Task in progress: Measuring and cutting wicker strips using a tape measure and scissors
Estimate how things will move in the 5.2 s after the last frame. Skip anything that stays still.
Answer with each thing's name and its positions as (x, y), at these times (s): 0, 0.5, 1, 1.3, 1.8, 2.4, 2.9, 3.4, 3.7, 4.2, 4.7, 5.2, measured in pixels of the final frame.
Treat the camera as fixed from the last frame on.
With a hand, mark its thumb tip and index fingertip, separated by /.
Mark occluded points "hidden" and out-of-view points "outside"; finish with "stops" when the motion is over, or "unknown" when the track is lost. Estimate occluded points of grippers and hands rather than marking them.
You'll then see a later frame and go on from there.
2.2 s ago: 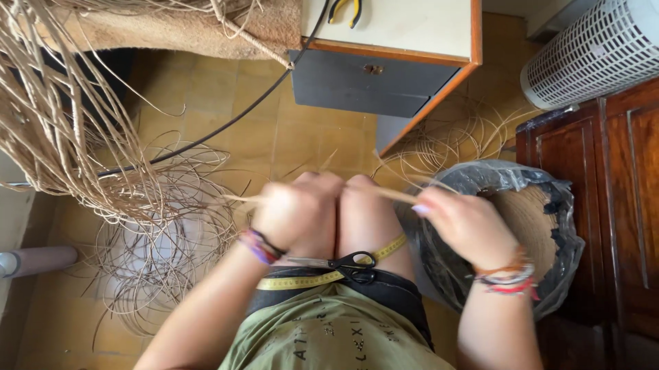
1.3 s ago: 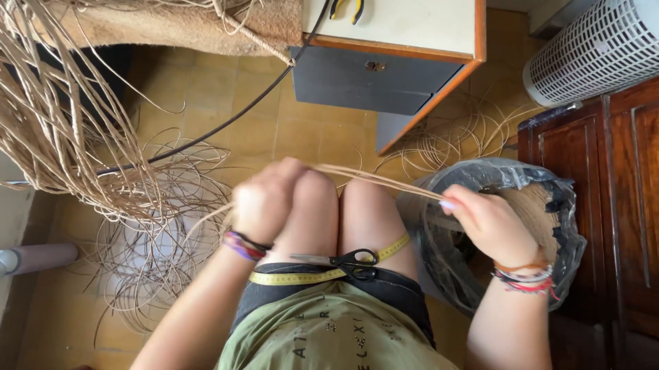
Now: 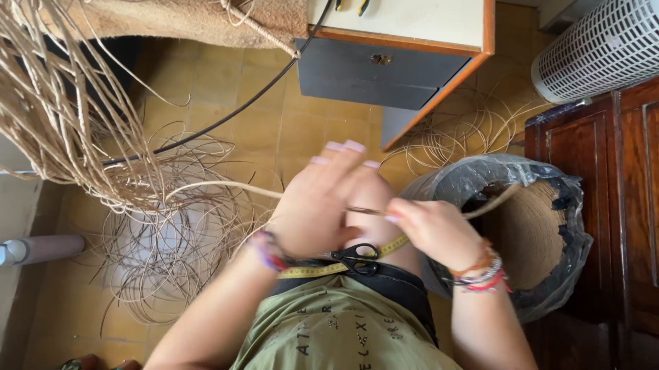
bundle of wicker strips: (366, 211) (378, 201) (376, 208) (388, 198) (342, 196) (337, 198) (356, 224) (343, 202) (341, 189) (363, 194) (362, 160) (334, 127)
black-handled scissors: (350, 258) (350, 258) (350, 258) (350, 258) (344, 261) (383, 253) (383, 233) (390, 240) (360, 242) (357, 256) stops
left hand: (355, 231)/(365, 170) (327, 194)/(321, 193) (358, 225)/(349, 212) (368, 207)/(368, 202) (340, 196)/(332, 207) (326, 206)/(324, 215) (347, 232)/(342, 237) (341, 216)/(341, 232) (334, 199)/(336, 214) (350, 206)/(351, 219) (360, 171)/(375, 169) (324, 136)/(349, 148)
right hand: (399, 218)/(394, 216) (434, 216)/(429, 220) (424, 215)/(414, 213) (406, 203)/(402, 183) (362, 273)/(350, 248) (377, 280)/(369, 239) (377, 255)/(374, 236) (385, 268)/(385, 246) (385, 259)/(379, 236) (377, 213)/(376, 209) (358, 196)/(357, 216) (360, 193)/(353, 188)

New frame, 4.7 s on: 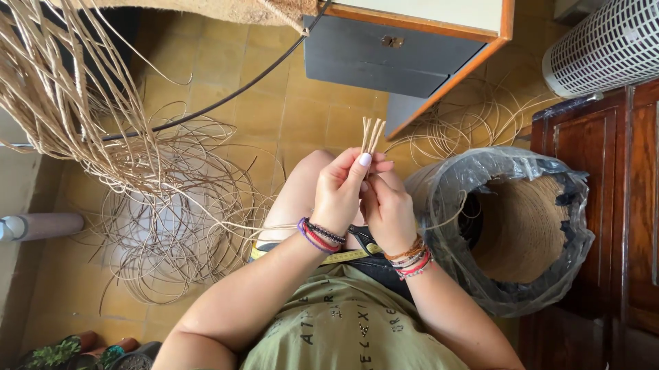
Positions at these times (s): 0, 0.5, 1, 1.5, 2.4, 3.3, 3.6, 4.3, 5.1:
bundle of wicker strips: (369, 144) (343, 106) (354, 156) (327, 171) (372, 157) (371, 180) (374, 188) (373, 178) (367, 177)
left hand: (367, 155)/(381, 154) (334, 114)/(358, 127) (242, 108)/(251, 101) (398, 185)/(414, 143) (273, 147)/(269, 149) (272, 171)/(263, 168) (319, 175)/(328, 159) (296, 175)/(294, 168) (271, 161)/(264, 159)
right hand: (363, 181)/(361, 200) (366, 177)/(358, 172) (420, 177)/(421, 175) (397, 182)/(405, 181) (475, 171)/(471, 181) (471, 205)/(470, 206) (425, 204)/(425, 204) (456, 205)/(447, 206) (469, 211)/(470, 221)

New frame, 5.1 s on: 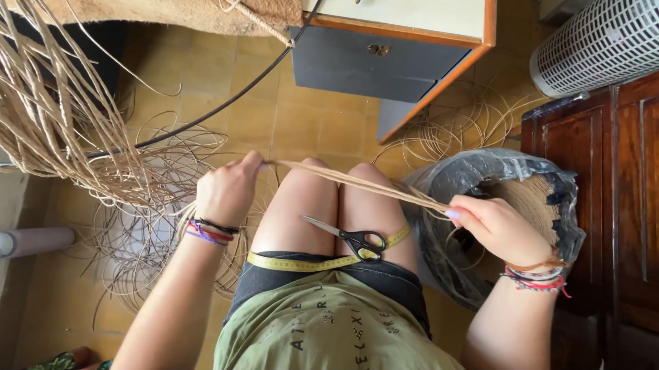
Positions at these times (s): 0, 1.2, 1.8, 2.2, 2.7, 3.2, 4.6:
bundle of wicker strips: (355, 182) (396, 205) (355, 180) (394, 208) (351, 180) (395, 212) (368, 187)
left hand: (259, 170)/(253, 168) (383, 218)/(392, 179) (259, 167)/(250, 171) (394, 222)/(391, 185) (249, 164)/(241, 164) (387, 220)/(386, 195) (300, 192)/(306, 160)
right hand: (457, 212)/(458, 222) (397, 213)/(394, 215) (453, 207)/(451, 214) (402, 210)/(398, 210) (457, 208)/(457, 214) (409, 217)/(410, 218) (423, 203)/(425, 206)

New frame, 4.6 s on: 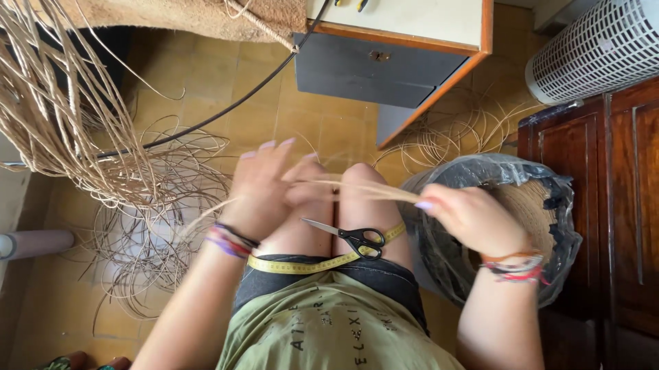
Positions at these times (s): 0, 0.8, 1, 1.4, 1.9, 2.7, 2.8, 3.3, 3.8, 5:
bundle of wicker strips: (371, 189) (361, 200) (382, 213) (360, 197) (381, 211) (348, 193) (343, 189) (333, 182) (344, 211) (332, 193)
black-handled scissors: (349, 235) (349, 235) (349, 235) (349, 235) (349, 235) (349, 235) (350, 234) (356, 232) (375, 217) (364, 246)
left hand: (303, 193)/(310, 162) (318, 200)/(327, 178) (392, 232)/(376, 209) (298, 196)/(289, 195) (362, 218)/(355, 216) (347, 203)/(338, 208) (340, 198)/(332, 207) (323, 192)/(322, 201) (335, 215)/(327, 217) (324, 203)/(318, 203)
right hand: (425, 205)/(427, 208) (415, 210)/(408, 211) (390, 214)/(382, 210) (427, 214)/(423, 219) (404, 216)/(396, 216) (391, 211)/(388, 201) (372, 240)/(365, 226) (376, 244)/(361, 224) (375, 248)/(362, 226) (380, 272)/(381, 238)

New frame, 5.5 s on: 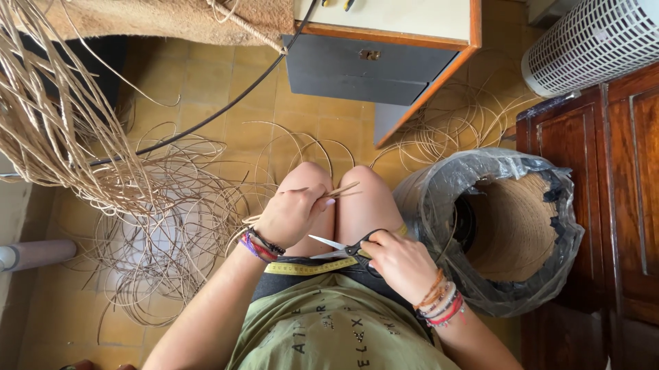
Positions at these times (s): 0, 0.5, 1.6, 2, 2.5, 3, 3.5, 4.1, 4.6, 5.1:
bundle of wicker strips: (335, 192) (334, 205) (373, 178) (365, 221) (370, 212) (382, 172) (334, 211) (348, 206) (359, 168) (369, 172)
black-handled scissors: (350, 250) hidden (350, 251) (350, 251) (350, 251) (350, 251) (350, 251) (350, 251) (350, 251) (362, 208)
yellow tape measure: (325, 267) (325, 267) (325, 267) (325, 267) (325, 267) (298, 252) (234, 255) (306, 239) (366, 222) (366, 222)
left hand: (328, 202)/(320, 202) (351, 225)/(341, 228) (355, 228)/(345, 228) (339, 229)/(348, 205) (350, 194)/(353, 180) (275, 212)/(265, 208) (273, 230)/(276, 214) (262, 220)/(259, 209) (311, 230)/(309, 214) (345, 223)/(349, 216)
right hand: (374, 262)/(366, 247) (346, 238)/(337, 191) (359, 210)/(371, 221) (395, 234)/(401, 245) (387, 216)/(397, 238) (446, 173)/(442, 193) (338, 243)/(360, 239) (384, 222)/(402, 237) (358, 195)/(378, 209) (365, 193)/(382, 214)

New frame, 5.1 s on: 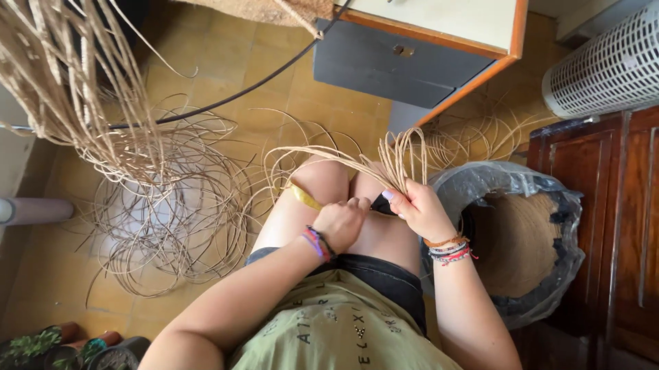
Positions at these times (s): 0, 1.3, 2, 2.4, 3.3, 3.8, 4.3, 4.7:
bundle of wicker strips: (391, 170) (387, 160) (462, 149) (361, 140) (410, 170) (380, 197) (440, 182) (454, 168)
black-handled scissors: (377, 206) (343, 250) (343, 250) hidden hidden hidden hidden hidden
yellow tape measure: (304, 195) (323, 234) (337, 214) (250, 221) (334, 207) (287, 183) (277, 184) (271, 184)
left hand: (356, 218)/(361, 212) (259, 165)/(250, 148) (268, 177)/(266, 174) (338, 227)/(329, 218) (317, 200)/(304, 190) (349, 196)/(357, 136) (370, 173)/(372, 158) (340, 190)/(337, 189)
right hand: (385, 191)/(399, 214) (415, 191)/(419, 221) (567, 178)/(547, 197) (331, 204)/(333, 192) (488, 165)/(481, 185) (422, 206)/(424, 231) (520, 214)/(488, 176) (472, 187)/(458, 200)

